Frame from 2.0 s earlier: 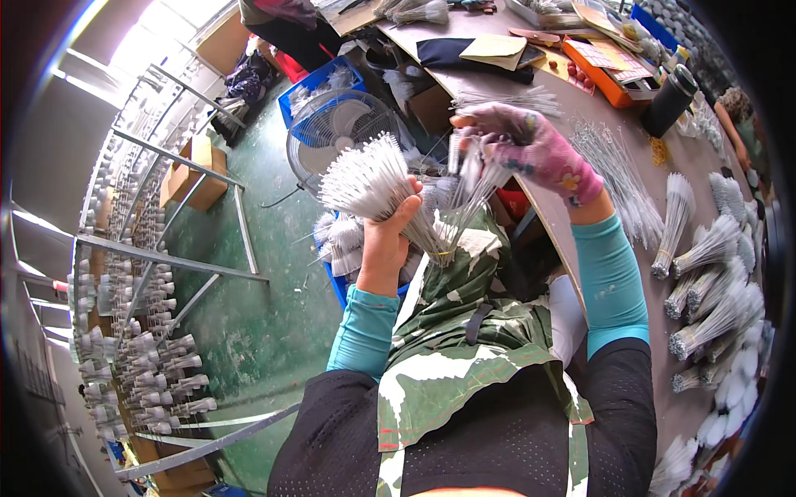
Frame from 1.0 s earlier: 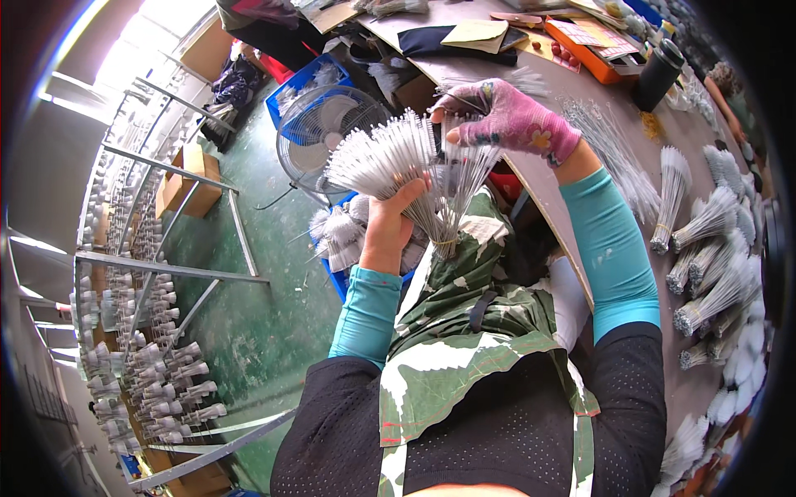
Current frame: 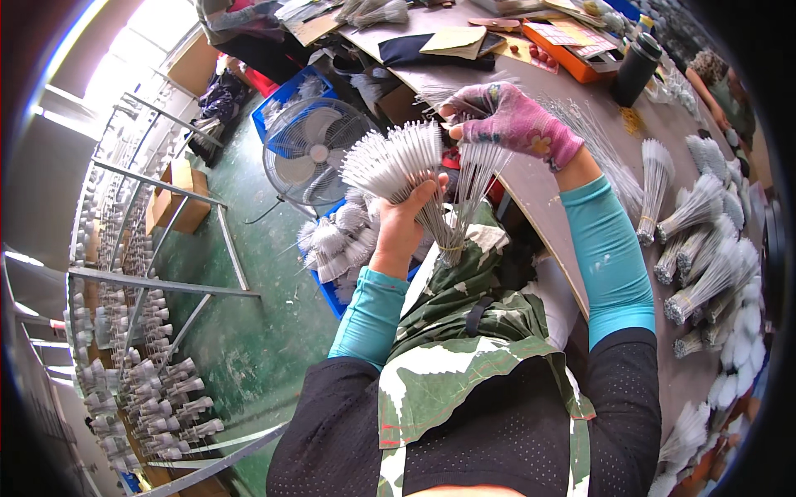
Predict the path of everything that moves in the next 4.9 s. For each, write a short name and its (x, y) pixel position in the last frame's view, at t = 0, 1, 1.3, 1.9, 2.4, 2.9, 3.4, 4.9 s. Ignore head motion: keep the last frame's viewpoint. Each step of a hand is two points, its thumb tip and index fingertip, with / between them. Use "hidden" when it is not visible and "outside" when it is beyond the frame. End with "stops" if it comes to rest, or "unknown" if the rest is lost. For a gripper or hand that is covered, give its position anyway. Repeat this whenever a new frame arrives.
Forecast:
bundle of thin white wire brushes: (413, 171) (431, 175) (423, 170) (425, 180) (427, 181) (428, 181) (431, 182) (437, 178)
small blue-handled scissors: hidden hidden hidden (475, 208) (474, 206) (479, 209) (475, 207) (494, 197)
left hand: (430, 184)/(429, 174) (450, 184)/(450, 172) (447, 183)/(445, 173) (450, 194)/(448, 181) (452, 195)/(450, 181) (446, 193)/(449, 183) (452, 196)/(451, 184) (427, 193)/(423, 181)
right hand: (454, 136)/(442, 113) (454, 124)/(447, 107) (466, 106)/(459, 90) (476, 175)/(463, 191) (476, 174)/(462, 190) (481, 176)/(471, 193) (478, 180)/(460, 198) (482, 178)/(476, 175)

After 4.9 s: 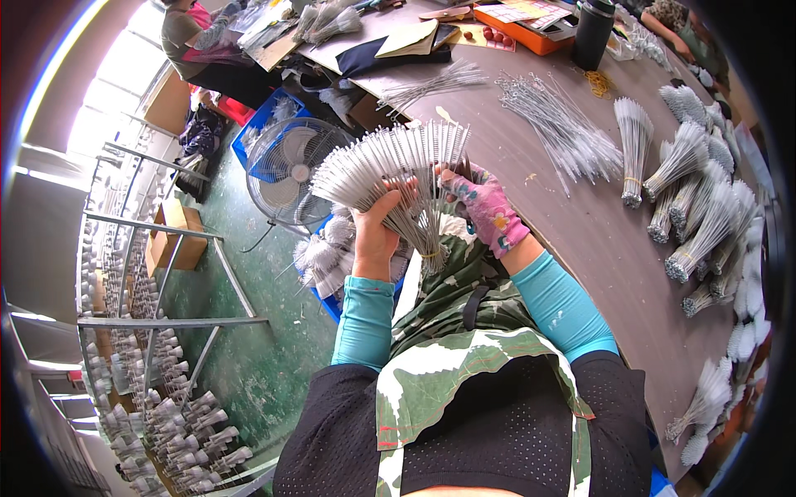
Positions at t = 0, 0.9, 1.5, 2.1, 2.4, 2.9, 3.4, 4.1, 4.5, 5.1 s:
bundle of thin white wire brushes: (400, 178) (430, 179) (412, 154) (424, 152) (422, 153) (432, 150) (452, 160) (469, 148) (473, 148) (467, 141)
small blue-handled scissors: (460, 186) (457, 112) (483, 93) (485, 99) (484, 96) hidden hidden hidden (518, 96) (503, 88)
left hand: (394, 195)/(388, 183) (441, 196)/(434, 177) (424, 164)/(413, 149) (445, 166)/(433, 148) (443, 165)/(433, 150) (443, 165)/(434, 152) (429, 164)/(421, 150) (455, 155)/(455, 138) (470, 159)/(467, 137) (478, 156)/(477, 138)
right hand: (444, 170)/(439, 167) (435, 136)/(437, 121) (471, 110)/(456, 91) (465, 111)/(464, 105) (471, 113)/(465, 106) (466, 102)/(465, 97) (475, 99)/(473, 97) (502, 98)/(494, 92) (495, 98)/(496, 89) (497, 105)/(478, 84)

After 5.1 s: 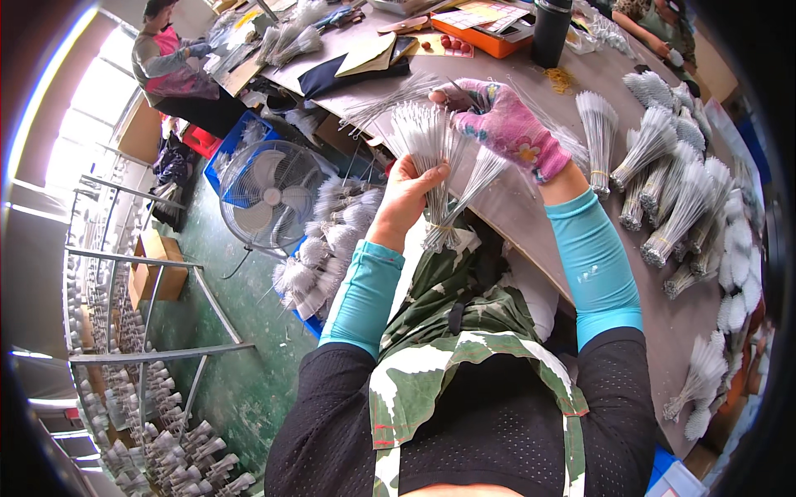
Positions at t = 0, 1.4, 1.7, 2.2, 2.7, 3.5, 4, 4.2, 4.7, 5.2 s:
bundle of thin white wire brushes: (429, 155) (432, 153) (429, 155) (432, 156) (438, 153) (440, 156) (445, 160) (445, 160) (449, 160) (451, 162)
small blue-handled scissors: (460, 99) (471, 187) (469, 182) (472, 186) hidden hidden (481, 103) (486, 104) stops
right hand: (456, 117)/(436, 97) (472, 158)/(449, 178) (468, 154)/(454, 172) (475, 156)/(456, 172) (463, 145)/(462, 138) (455, 87)/(447, 76) (460, 117)/(451, 103) (469, 118)/(460, 102) (467, 120)/(464, 109) (476, 103)/(471, 96)

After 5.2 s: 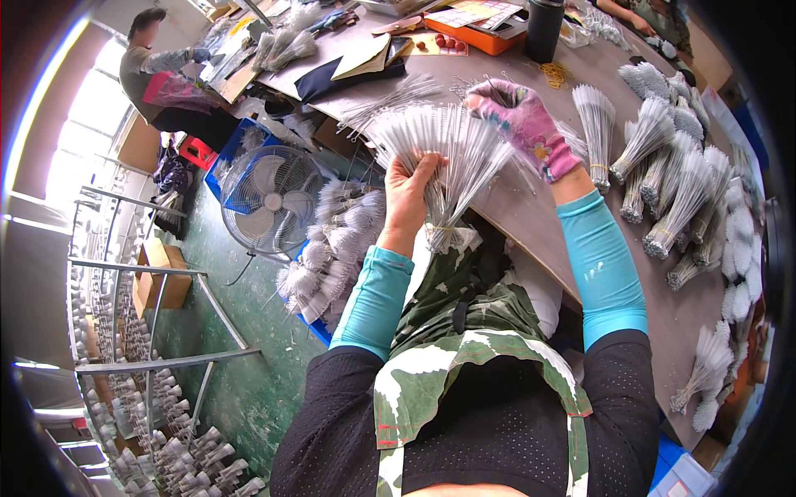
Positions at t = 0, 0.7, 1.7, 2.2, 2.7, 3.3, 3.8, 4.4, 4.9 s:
bundle of thin white wire brushes: (448, 162) (452, 164) (451, 170) (446, 178) (439, 195) (419, 155) (404, 107) (397, 112) (424, 107)
small blue-handled scissors: (483, 103) (480, 102) (463, 108) (455, 111) (439, 121) (473, 232) hidden hidden hidden
left hand: (431, 156)/(427, 154) (435, 156)/(435, 157) (421, 154)/(446, 152) (428, 208)/(428, 205) (441, 208)/(459, 207) (414, 187)/(420, 175) (378, 147)/(386, 129) (350, 154)/(377, 133) (378, 151)/(400, 133)
right hand: (470, 101)/(465, 95) (465, 118)/(452, 101) (444, 115)/(446, 104) (435, 123)/(436, 117) (413, 143)/(408, 129) (481, 192)/(456, 209) (422, 137)/(418, 136) (427, 139)/(422, 127) (449, 144)/(446, 124)

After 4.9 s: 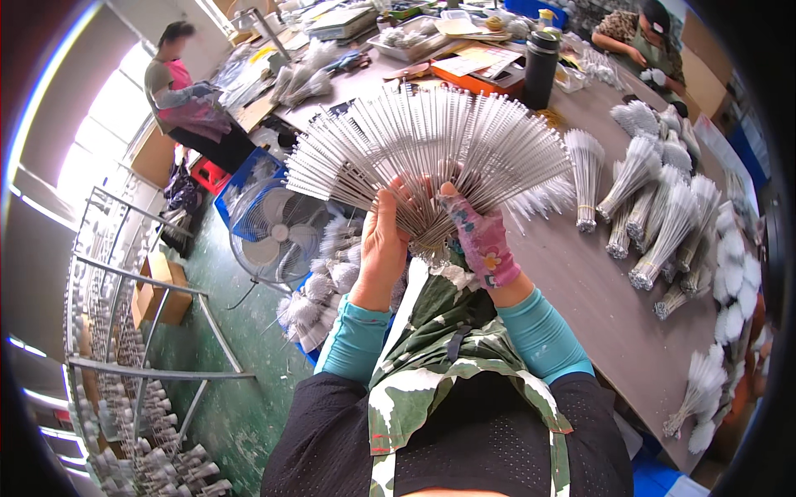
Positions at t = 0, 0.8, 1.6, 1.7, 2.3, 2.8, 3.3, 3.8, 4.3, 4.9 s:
bundle of thin white wire brushes: (429, 155) (316, 189) (308, 196) (308, 198) (309, 206) (311, 206) (347, 202) (410, 202) (405, 203) (413, 175)
small blue-handled scissors: hidden hidden (408, 241) (419, 235) (357, 97) (354, 101) (399, 105) hidden hidden hidden
single thin white wire brush: hidden hidden hidden hidden hidden hidden hidden (523, 101) (591, 265) (587, 267)
left hand: (387, 192)/(407, 177) (362, 227)/(357, 210) (351, 227)/(344, 214) (352, 227)/(342, 213) (368, 230)/(359, 216) (358, 231)/(355, 222) (383, 237)/(381, 228) (428, 241)/(426, 231) (417, 226)/(419, 219) (414, 203)/(414, 197)
right hand: (448, 189)/(447, 171) (361, 190)/(359, 183) (392, 207)/(378, 197) (406, 212)/(389, 199) (340, 111)/(330, 92) (338, 116)/(333, 101) (383, 117)/(385, 113) (623, 63)/(620, 67) (658, 274)/(652, 279) (627, 306)/(626, 303)

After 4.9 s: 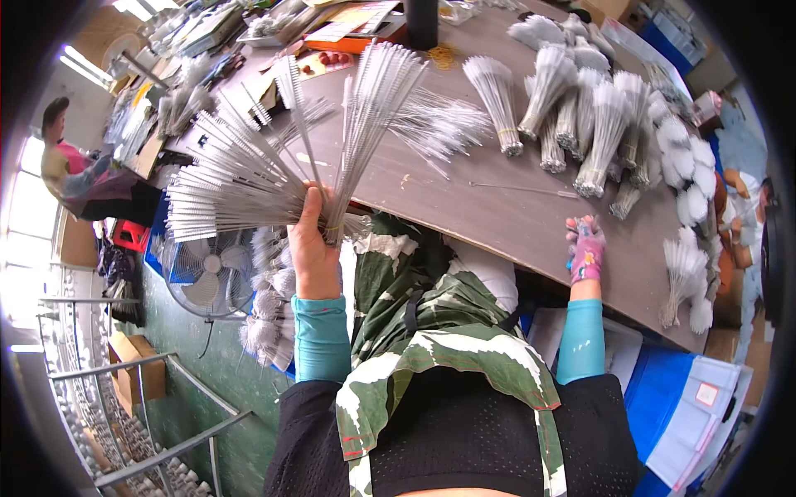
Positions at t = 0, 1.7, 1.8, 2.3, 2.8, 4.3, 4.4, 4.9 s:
bundle of thin white wire brushes: (305, 162) (313, 126) (316, 130) (313, 134) (318, 135) (317, 156) (314, 158) (336, 183)
small blue-handled scissors: hidden hidden hidden (358, 211) (362, 209) hidden hidden (390, 241)
left hand: (315, 190)/(314, 183) (316, 186)/(318, 171) (297, 189)/(296, 173) (290, 193)/(300, 176) (293, 196)/(301, 169) (303, 180)/(309, 176) (303, 182)/(311, 179) (340, 198)/(345, 197)
right hand: (581, 217)/(579, 215) (317, 165)/(320, 149) (323, 157)/(328, 145) (328, 148)/(333, 146) (331, 149)/(335, 147) (329, 186)/(331, 176) (334, 195)/(337, 188) (371, 211)/(374, 221)

